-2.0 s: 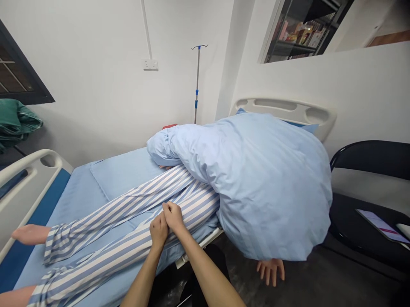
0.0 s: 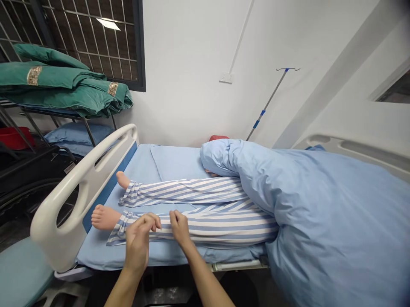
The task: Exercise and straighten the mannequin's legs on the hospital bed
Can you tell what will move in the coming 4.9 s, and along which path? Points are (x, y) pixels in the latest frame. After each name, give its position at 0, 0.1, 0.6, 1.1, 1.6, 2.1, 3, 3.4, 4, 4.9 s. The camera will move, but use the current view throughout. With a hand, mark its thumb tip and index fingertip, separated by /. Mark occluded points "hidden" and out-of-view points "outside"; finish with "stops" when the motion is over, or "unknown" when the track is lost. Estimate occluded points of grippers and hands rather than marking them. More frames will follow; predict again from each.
mannequin in striped pajamas: (215, 217) (211, 218) (206, 214) (204, 214) (207, 214) (213, 214) (221, 204) (220, 204) (220, 206) (209, 213)
left hand: (147, 223)/(150, 234) (149, 210)/(149, 222) (138, 209)/(139, 218) (147, 208)/(148, 214) (158, 204)/(159, 213) (179, 204)/(178, 214) (217, 205)/(215, 214) (229, 206)/(228, 215) (238, 209)/(237, 219) (156, 213)/(156, 217)
right hand: (171, 212)/(174, 224) (160, 215)/(161, 227) (142, 210)/(141, 221) (147, 206)/(146, 217) (167, 202)/(167, 213) (184, 204)/(184, 215) (220, 209)/(218, 217) (235, 209)/(232, 218) (245, 208)/(241, 216) (218, 209)/(219, 214)

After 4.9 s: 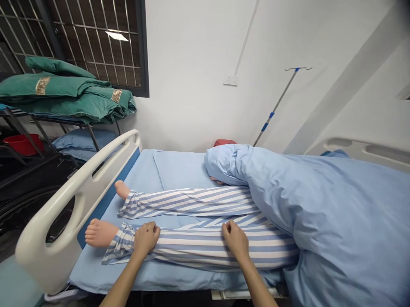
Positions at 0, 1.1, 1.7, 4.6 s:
mannequin in striped pajamas: (215, 229) (214, 223) (226, 242) (212, 227)
left hand: (155, 227)/(155, 232) (133, 193)/(119, 191) (197, 114)/(168, 88) (109, 201)/(114, 201)
right hand: (224, 224)/(226, 230) (139, 203)/(140, 191) (183, 129)/(186, 118) (140, 206)/(142, 193)

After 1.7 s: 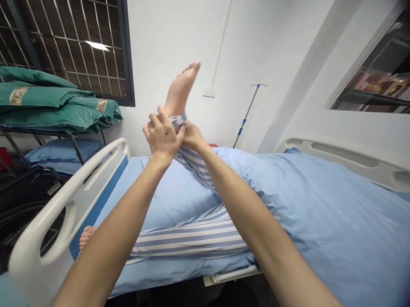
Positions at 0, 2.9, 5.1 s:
left hand: (181, 126)/(159, 108) (104, 207)/(108, 207) unknown
right hand: (171, 137)/(173, 129) (134, 210)/(136, 198) (111, 267)/(116, 237)

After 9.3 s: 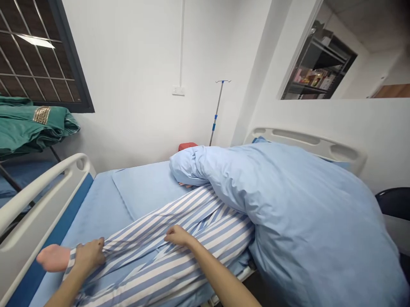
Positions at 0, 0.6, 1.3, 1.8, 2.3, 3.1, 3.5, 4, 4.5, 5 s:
mannequin in striped pajamas: (195, 230) (194, 225) (193, 229) (190, 240) (193, 238) (188, 242) (189, 235) (187, 239) (184, 242) (184, 239)
left hand: (93, 255)/(99, 249) (119, 235)/(119, 224) (100, 234)/(104, 221) (107, 251)/(110, 231) (140, 240)/(140, 227) (100, 252)/(108, 231) (150, 235)/(147, 226) (94, 241)/(101, 225) (93, 256)/(99, 239) (101, 259)/(101, 245)
right hand: (165, 242)/(166, 240) (177, 195)/(177, 193) (173, 199)/(171, 200) (176, 199)/(176, 200) (187, 189)/(186, 186) (174, 205)/(175, 206) (189, 186)/(188, 185) (167, 210)/(165, 208) (163, 223)/(162, 224) (163, 222)/(163, 223)

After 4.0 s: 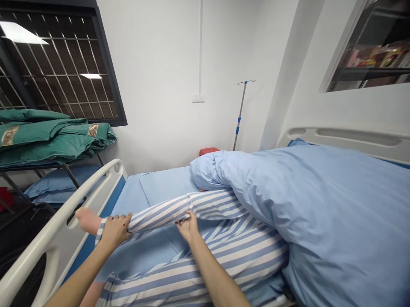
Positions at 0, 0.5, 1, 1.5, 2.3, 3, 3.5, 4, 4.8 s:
mannequin in striped pajamas: (205, 243) (204, 247) (204, 244) (200, 241) (195, 251) (209, 243) (209, 247) (207, 262) (206, 257)
left hand: (127, 231)/(131, 218) (125, 243)/(130, 230) (131, 248)/(131, 236) (128, 250)/(130, 237) (121, 304)/(135, 274) (147, 285)/(151, 257) (154, 287)/(159, 258) outside/(134, 279) (153, 306)/(157, 276)
right hand: (186, 212)/(185, 210) (183, 224)/(182, 225) (183, 223)/(183, 224) (180, 228)/(180, 228) outside (237, 283)/(233, 279) (242, 287)/(240, 280) (217, 299)/(216, 297) (246, 287)/(243, 282)

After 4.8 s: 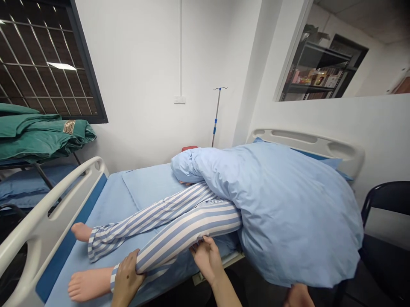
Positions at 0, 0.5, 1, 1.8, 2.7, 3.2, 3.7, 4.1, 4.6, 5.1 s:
left hand: (137, 271)/(140, 250) (113, 272)/(121, 249) (108, 284)/(118, 261) (128, 267)/(133, 247) (99, 278)/(113, 260) (105, 279)/(115, 260) (108, 278)/(117, 259) stops
right hand: (203, 237)/(202, 234) (196, 246)/(196, 245) (193, 255)/(194, 254) (205, 238)/(204, 236) (184, 254)/(185, 258) unknown

